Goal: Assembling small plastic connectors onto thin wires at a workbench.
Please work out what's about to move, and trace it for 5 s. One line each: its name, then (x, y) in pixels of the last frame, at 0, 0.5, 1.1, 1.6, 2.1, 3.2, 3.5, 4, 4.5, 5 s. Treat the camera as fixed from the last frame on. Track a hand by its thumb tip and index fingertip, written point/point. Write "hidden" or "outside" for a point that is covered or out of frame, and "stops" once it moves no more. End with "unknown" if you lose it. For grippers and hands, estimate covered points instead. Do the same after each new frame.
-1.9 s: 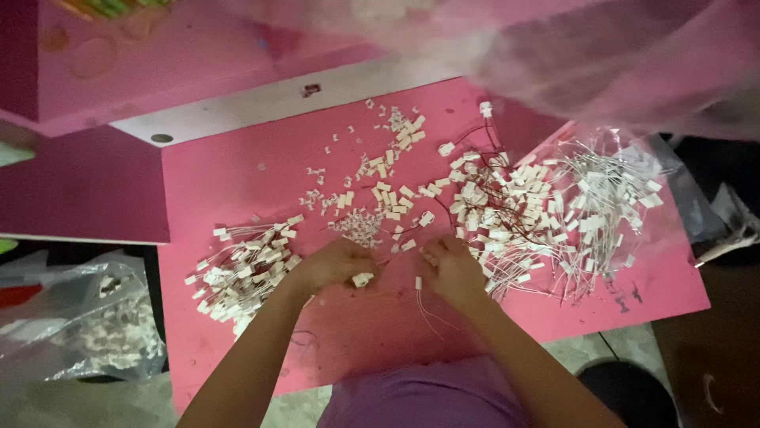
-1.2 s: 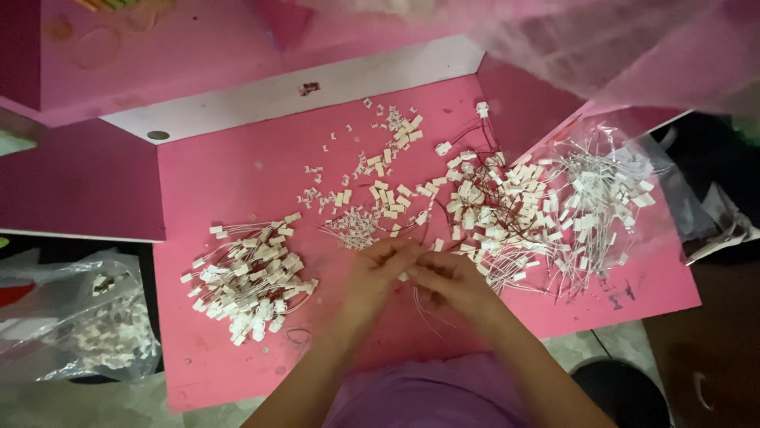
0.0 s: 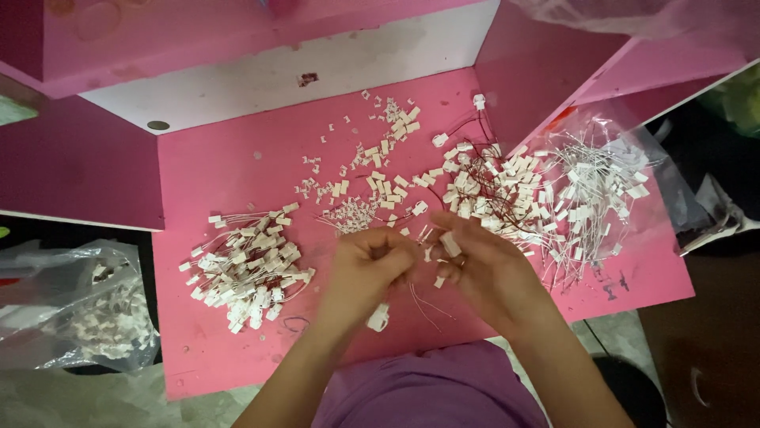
white connector with red wires: (380, 315) (375, 337) (434, 264) (435, 266) (379, 328) (429, 263) (428, 261) (416, 277) (410, 275) (394, 293)
small white connector housing: (450, 244) (449, 250) (448, 256) (447, 258) (428, 255) (430, 263) (429, 258) (459, 260) (449, 256) (431, 258)
left hand: (408, 251)/(417, 254) (418, 279)/(418, 285) (423, 277)/(416, 276) (423, 280)/(417, 280) (425, 266)/(417, 278) (422, 271)/(418, 276) (422, 261)/(423, 260) (351, 207)/(351, 211) (364, 208)/(359, 201) (394, 218)/(396, 210)
right hand: (462, 227)/(433, 220) (459, 244)/(449, 233) (461, 239)/(448, 241) (457, 239)/(446, 243) (438, 248)/(429, 244) (439, 249)/(429, 266) (436, 245)/(425, 254) (467, 246)/(458, 254) (454, 241)/(448, 261) (433, 241)/(426, 252)

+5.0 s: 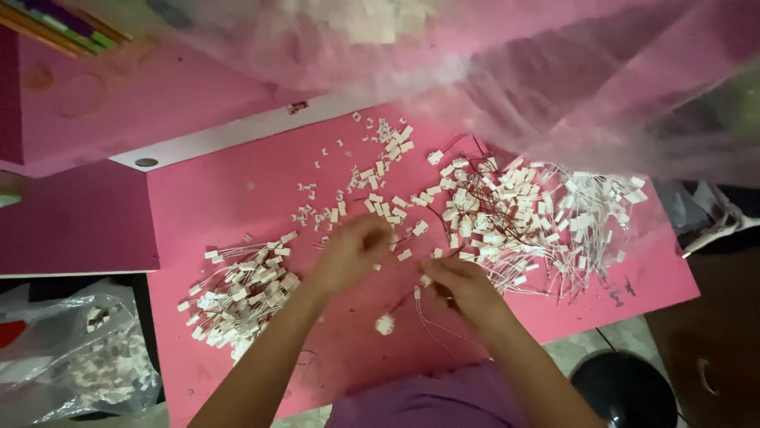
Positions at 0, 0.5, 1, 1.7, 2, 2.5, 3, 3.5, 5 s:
white connector with red wires: (391, 317) (390, 328) (417, 290) (437, 300) (487, 350) (465, 361) (448, 336) (452, 326) (448, 300)
white connector with white wires: (423, 315) (423, 315) (423, 315) (423, 315) (442, 335) (459, 308) (459, 280) (467, 282) (442, 279)
small white connector housing: (426, 281) (432, 282) (433, 280) (442, 299) (514, 309) (483, 307) (483, 298) (482, 287) hidden
left hand: (388, 242)/(390, 234) (421, 274)/(417, 255) (420, 299)/(423, 276) (428, 302)/(435, 293) (432, 346)/(437, 330) (446, 316)/(443, 312) (452, 303)/(445, 294) (449, 297)/(451, 295) (421, 279)/(422, 279)
right hand: (428, 263)/(422, 274) (437, 265)/(429, 276) (446, 261)/(454, 277) (444, 281)/(450, 299) (518, 292)/(510, 300) (484, 308)/(477, 317) (488, 294)/(475, 278) (496, 276)/(491, 276) (463, 284)/(460, 275)

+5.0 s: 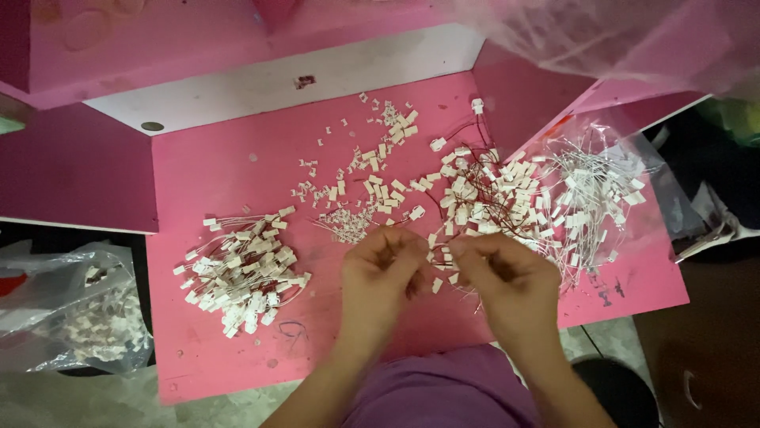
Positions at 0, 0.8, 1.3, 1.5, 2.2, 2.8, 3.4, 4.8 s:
white connector with red wires: (444, 267) (451, 259) (451, 256) (441, 273) (407, 334) (406, 360) (450, 254) (448, 266)
white connector with white wires: (439, 246) (414, 276) (444, 241) (448, 243) (423, 224) (411, 263) (421, 305) (439, 268)
small white connector housing: hidden hidden hidden hidden (440, 299) (418, 308) (454, 254) (460, 263)
left hand: (417, 245)/(419, 245) (421, 246)/(431, 257) (431, 258)/(431, 257) (432, 258)/(438, 253) (423, 261)/(433, 249) (396, 218)/(411, 213) (440, 263)/(452, 271) (429, 277)/(424, 291)
right hand: (460, 251)/(457, 243) (472, 239)/(461, 235) (472, 235)/(461, 231) (472, 230)/(463, 229) (433, 280)/(421, 287) (419, 326)/(426, 334) (471, 244)/(463, 230) (468, 239)/(453, 251)

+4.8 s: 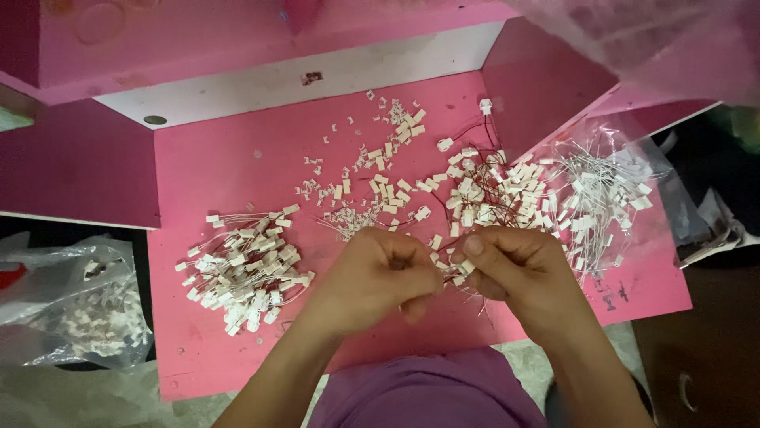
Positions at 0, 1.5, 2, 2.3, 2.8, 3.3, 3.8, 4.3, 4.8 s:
white connector with red wires: (454, 269) (440, 265) (440, 260) (440, 261) (436, 261) (436, 262) (434, 264) (433, 262) (435, 255)
white connector with white wires: (446, 271) (434, 265) (429, 269) (433, 267) (420, 272) (414, 275) (408, 280) (402, 267) (430, 260)
small white connector housing: (465, 266) (442, 266) (442, 259) (441, 261) (438, 263) (438, 263) (438, 264) (436, 262) (440, 254)
left hand: (435, 280)/(430, 293) (430, 276)/(420, 289) (426, 261)/(432, 277) (431, 269)/(428, 285) (433, 264)/(420, 272) (432, 271)/(422, 273) (432, 275)/(420, 279) (428, 262)/(417, 260) (420, 263)/(418, 248)
right hand: (475, 242)/(459, 253) (449, 251)/(441, 257) (455, 243)/(443, 247) (449, 247)/(439, 248) (443, 246)/(433, 257) (441, 249)/(433, 257) (443, 245)/(431, 257) (447, 248)/(431, 262) (453, 238)/(434, 250)

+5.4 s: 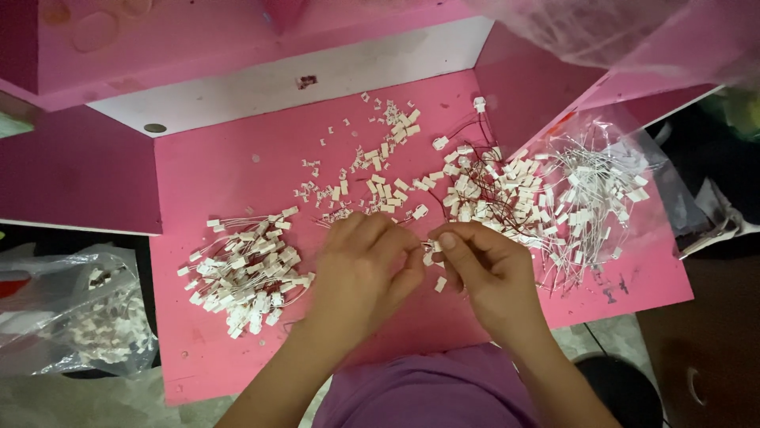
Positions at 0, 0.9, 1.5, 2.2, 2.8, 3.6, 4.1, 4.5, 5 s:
white connector with red wires: (431, 250) (426, 254) (425, 245) (424, 270) (423, 256) (381, 278) (368, 285) (292, 268) hidden
white connector with white wires: (425, 248) (415, 250) (409, 251) (432, 258) (424, 259) (365, 283) (323, 270) (299, 262) hidden
small white connector housing: (436, 246) (427, 254) (446, 240) (458, 253) (432, 262) (388, 277) (370, 285) hidden hidden
white connector with red wires: (418, 213) (418, 213) (418, 213) (418, 213) (418, 213) (418, 213) (418, 213) (385, 230) (381, 241)
left hand: (414, 258)/(409, 247) (417, 263)/(410, 253) (406, 249)/(406, 259) (372, 228)/(371, 227) (415, 243)/(417, 228) (374, 287)/(380, 266) (360, 294)/(358, 278) (291, 268)/(290, 262) (326, 265)/(331, 256)
right hand: (446, 239)/(432, 238) (438, 243)/(423, 248) (459, 233)/(447, 232) (465, 240)/(458, 249) (431, 245)/(422, 252) (402, 268)/(401, 271) (379, 272)/(382, 279) (383, 232)/(387, 232) (410, 223)/(399, 206)

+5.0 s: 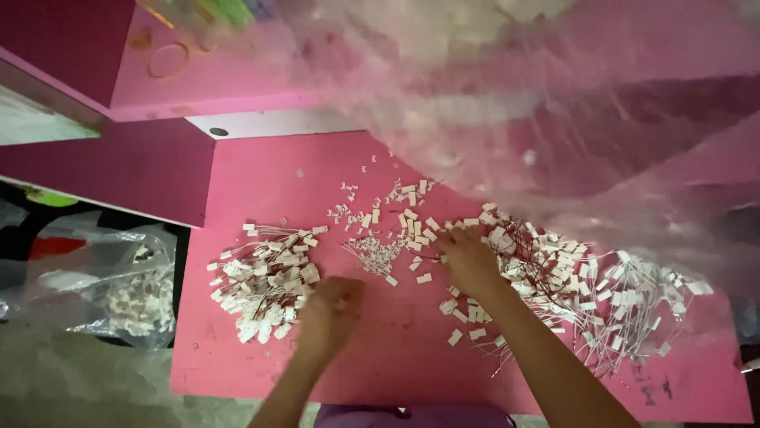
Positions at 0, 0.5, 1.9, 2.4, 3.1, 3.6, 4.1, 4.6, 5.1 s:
white connector with red wires: (413, 278) (405, 292) (432, 285) (425, 285) (357, 349) (410, 303) (415, 305) stops
small white connector housing: (424, 278) (424, 278) (424, 278) (424, 278) (418, 268) (430, 305) (427, 303) (420, 307) (413, 314)
left hand: (354, 294)/(361, 285) (414, 268)/(422, 267) (412, 301)/(420, 297) (409, 303)/(411, 293) (373, 300)/(366, 314) (393, 314)/(391, 322) (392, 319)/(387, 328) (393, 320)/(388, 326) (397, 323)/(394, 328)
right hand: (445, 270)/(438, 250) (419, 303)/(425, 294) (442, 293)/(426, 286) (437, 293)/(426, 287) (431, 279)/(423, 258) (436, 317)/(432, 296) (440, 314)/(432, 291) (433, 317)/(426, 295) (423, 313)/(412, 304)

